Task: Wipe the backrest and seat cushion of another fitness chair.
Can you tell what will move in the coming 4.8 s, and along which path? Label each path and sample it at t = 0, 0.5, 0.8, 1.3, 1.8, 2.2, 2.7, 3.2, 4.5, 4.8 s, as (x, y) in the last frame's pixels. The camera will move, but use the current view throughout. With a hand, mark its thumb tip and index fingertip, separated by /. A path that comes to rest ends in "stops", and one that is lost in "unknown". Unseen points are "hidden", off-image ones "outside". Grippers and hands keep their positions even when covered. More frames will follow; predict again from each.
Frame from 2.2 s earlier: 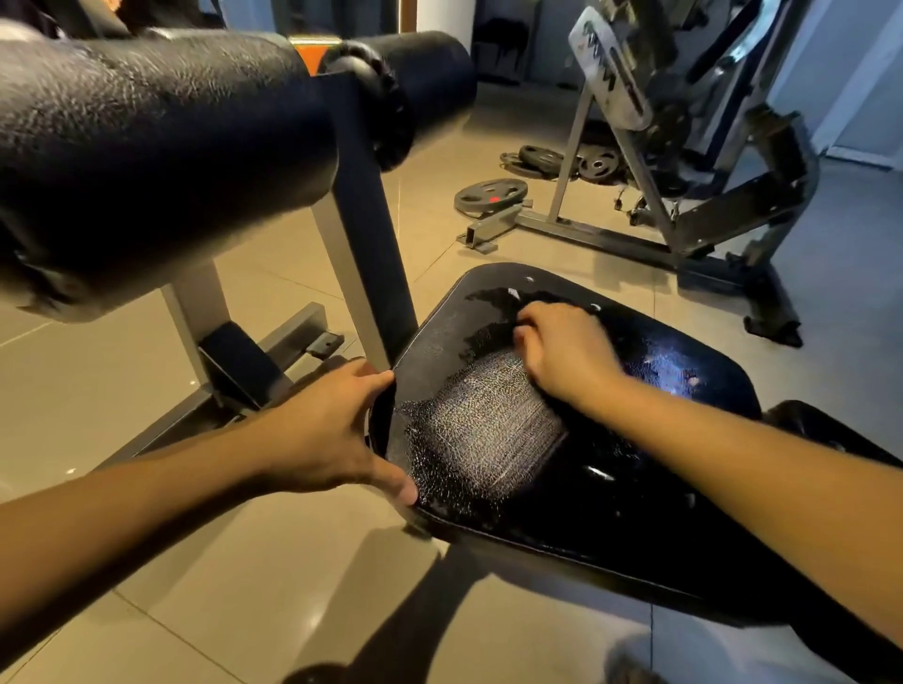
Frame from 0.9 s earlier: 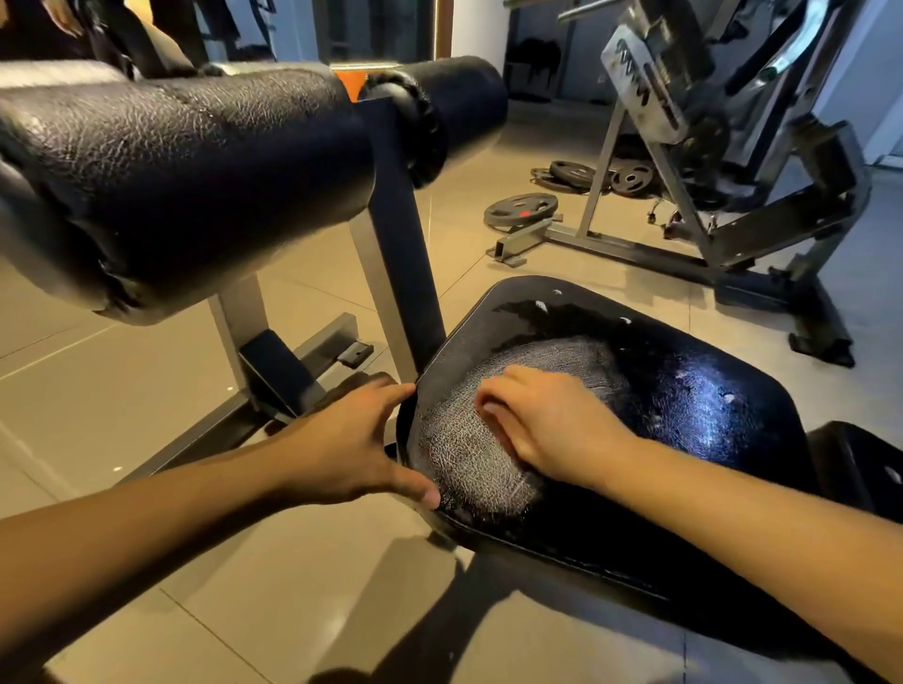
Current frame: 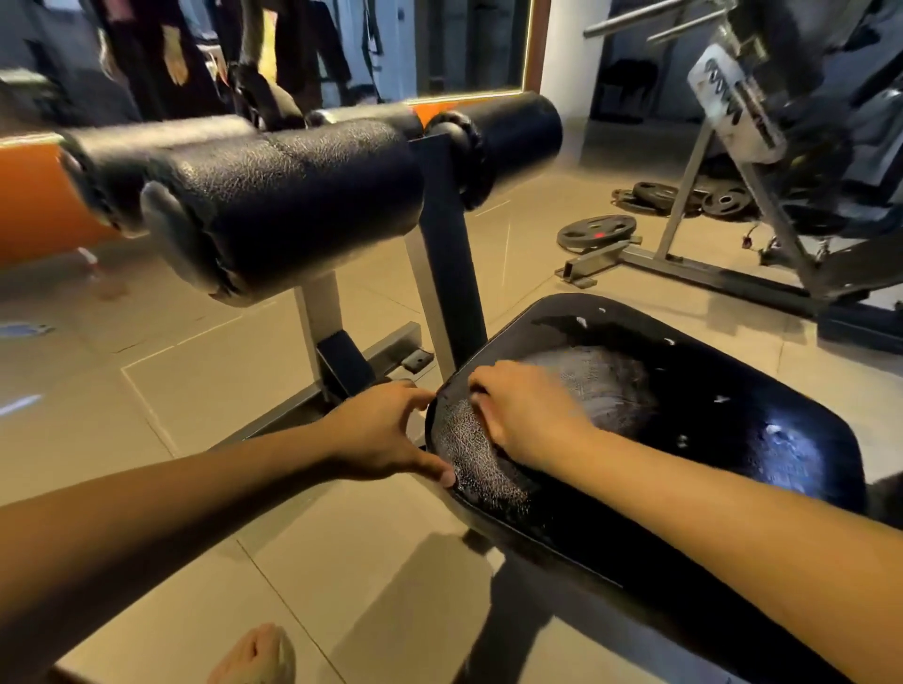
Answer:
small scrubbing sponge: (481, 398) (511, 381) (596, 385) (590, 398) (560, 397) (463, 477) (474, 455) (506, 431) (573, 388) (503, 413)
left hand: (464, 472)/(449, 393) (469, 489)/(455, 395) (468, 491)/(454, 396) (481, 500)/(459, 398) (484, 507)/(448, 399) stops
right hand: (473, 393)/(477, 390) (505, 374)/(509, 372) (587, 379)/(590, 379) (585, 392)/(582, 390) (554, 389)/(553, 388) (457, 480)/(455, 465) (470, 446)/(470, 439) (506, 431)/(504, 427) (572, 393)/(566, 385) (504, 415)/(500, 402)

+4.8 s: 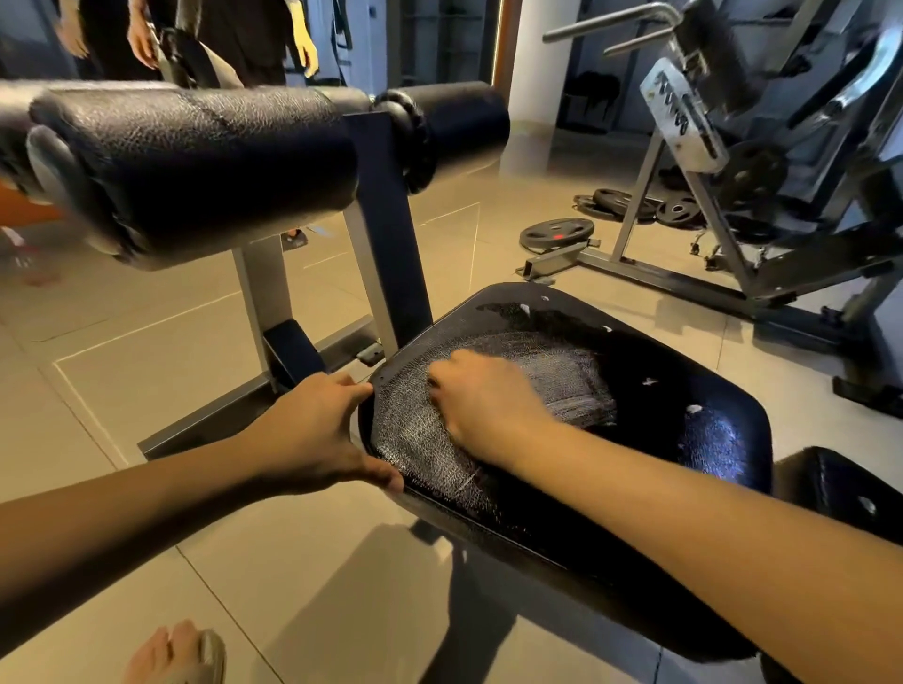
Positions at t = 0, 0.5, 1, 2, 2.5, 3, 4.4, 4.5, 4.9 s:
small scrubbing sponge: (439, 392) (498, 366) (553, 362) (574, 366) (558, 369) (522, 366) (413, 432) (428, 448) (446, 419)
right hand: (439, 394)/(436, 382) (496, 366)/(497, 358) (554, 365)/(551, 352) (571, 364)/(568, 364) (557, 371)/(553, 367) (514, 365)/(514, 359) (403, 423)/(400, 419) (421, 438)/(416, 439) (444, 419)/(442, 419)

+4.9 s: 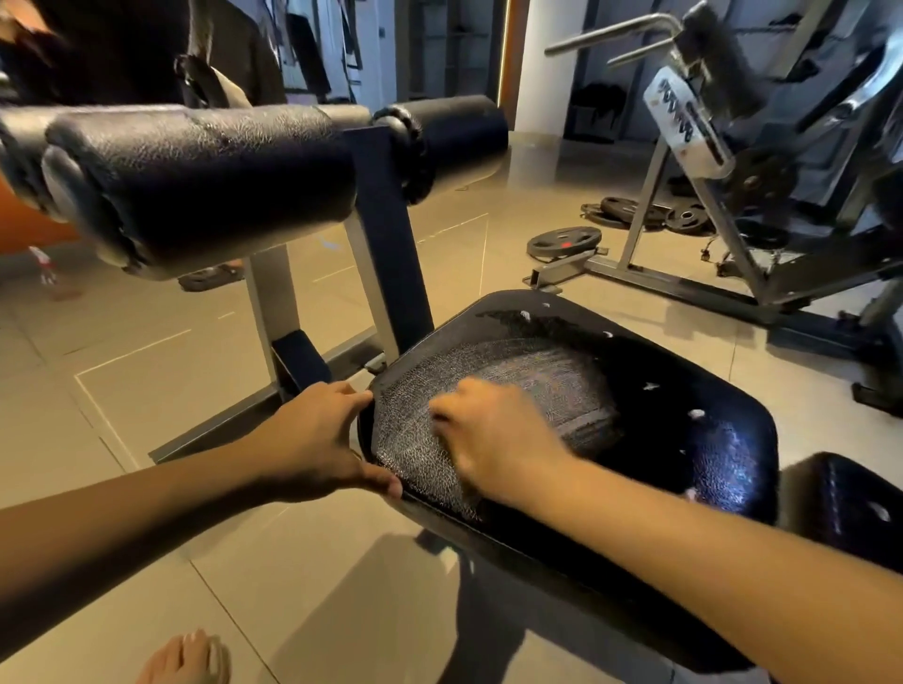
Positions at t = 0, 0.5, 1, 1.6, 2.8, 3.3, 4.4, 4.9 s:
small scrubbing sponge: (443, 423) (451, 399) (467, 396) (456, 458) (525, 457) (473, 486) (466, 493) (486, 469)
left hand: (411, 487)/(393, 391) (410, 483)/(392, 389) (410, 485)/(394, 390) (415, 493)/(395, 387) (443, 504)/(420, 408) (437, 501)/(419, 406) (443, 505)/(418, 427) (444, 489)/(432, 416)
right hand: (440, 424)/(439, 423) (446, 395)/(446, 392) (467, 394)/(464, 388) (464, 468)/(462, 456) (526, 462)/(518, 445) (474, 492)/(468, 476) (470, 499)/(468, 484) (491, 480)/(480, 467)

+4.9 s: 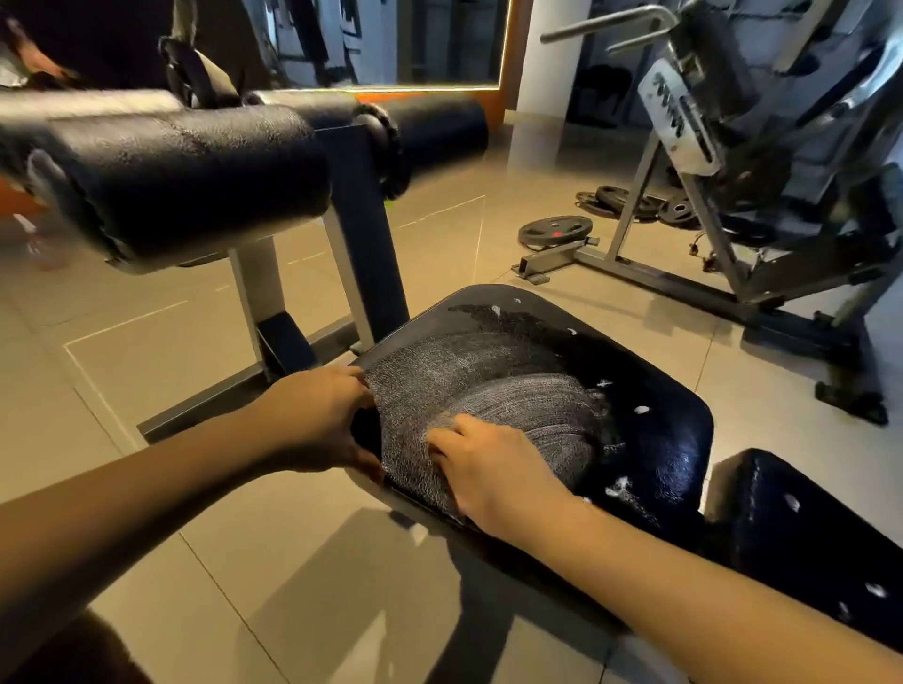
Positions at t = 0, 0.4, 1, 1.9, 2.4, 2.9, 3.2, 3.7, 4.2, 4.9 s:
small scrubbing sponge: (440, 454) (452, 393) (408, 445) (559, 403) (624, 434) (633, 422) (509, 449) (518, 456) (514, 484) (660, 447)
left hand: (399, 471)/(396, 404) (396, 472)/(390, 408) (386, 485)/(390, 390) (406, 488)/(388, 393) (413, 493)/(391, 390) (408, 496)/(393, 391) (410, 500)/(408, 389) (413, 505)/(416, 402) stops
right hand: (443, 464)/(435, 452) (452, 389)/(449, 383) (408, 440)/(409, 434) (551, 397)/(557, 401) (620, 434)/(619, 424) (630, 418)/(627, 417) (503, 448)/(502, 436) (512, 453)/(511, 443) (510, 473)/(508, 465) (654, 442)/(656, 432)

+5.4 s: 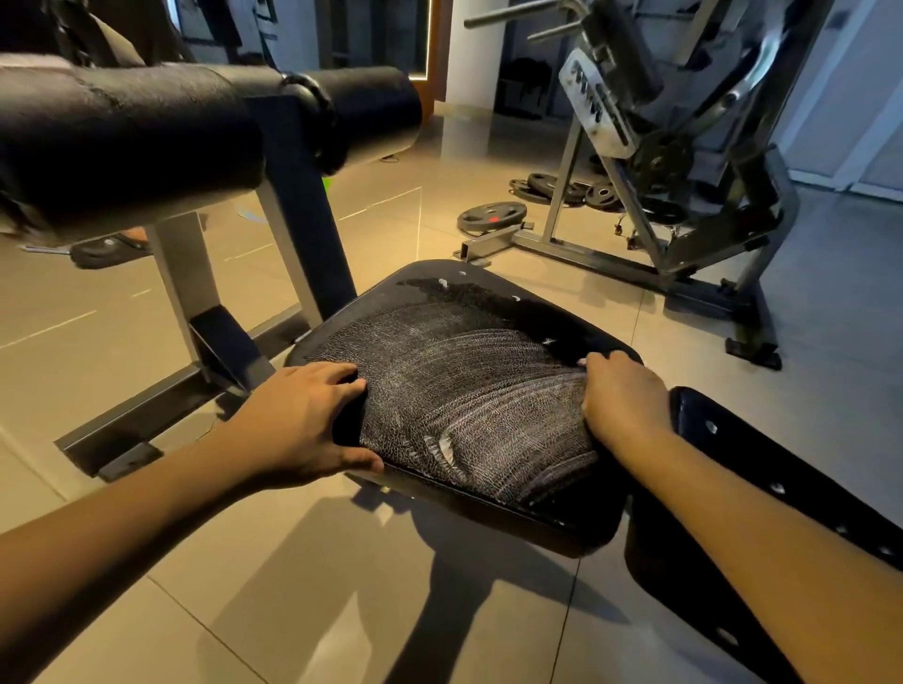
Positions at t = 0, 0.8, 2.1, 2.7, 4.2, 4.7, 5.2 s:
small scrubbing sponge: (588, 374) (432, 413) (592, 406) (495, 483) (426, 423) (403, 431) (408, 438)
right hand: (592, 380)/(592, 368) (431, 409)/(428, 403) (577, 403)/(579, 394) (489, 473)/(482, 458) (423, 414)/(420, 406) (400, 424)/(396, 413) (405, 451)/(411, 431)

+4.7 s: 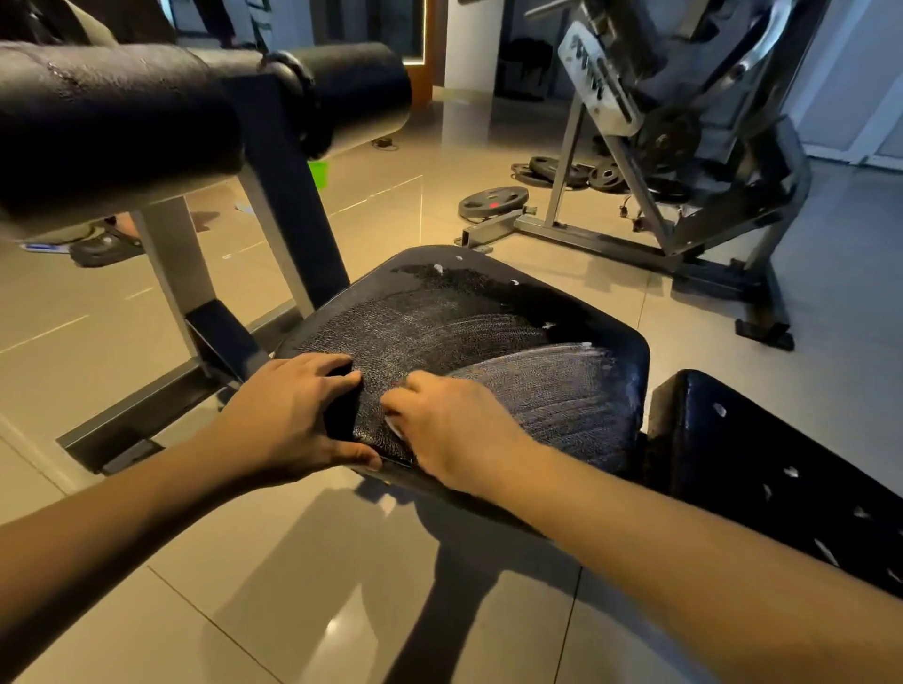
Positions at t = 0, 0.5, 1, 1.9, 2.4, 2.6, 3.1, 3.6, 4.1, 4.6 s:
small scrubbing sponge: (395, 422) (400, 429) (458, 428) (504, 451) (472, 440) (609, 364) (590, 358) (567, 352) (607, 339) (567, 332)
left hand: (382, 456)/(370, 361) (384, 457)/(372, 363) (389, 458)/(374, 366) (414, 471)/(390, 345) (412, 468)/(393, 342) (410, 469)/(393, 346) (406, 470)/(390, 345) (406, 467)/(389, 344) (407, 468)/(393, 348) (404, 344)/(399, 328)
right hand: (392, 415)/(387, 404) (397, 443)/(403, 422) (452, 419)/(451, 411) (505, 453)/(501, 440) (485, 447)/(470, 431) (604, 367)/(601, 354) (590, 350)/(592, 346) (560, 346)/(563, 339) (606, 335)/(609, 334) (566, 329)/(568, 327)

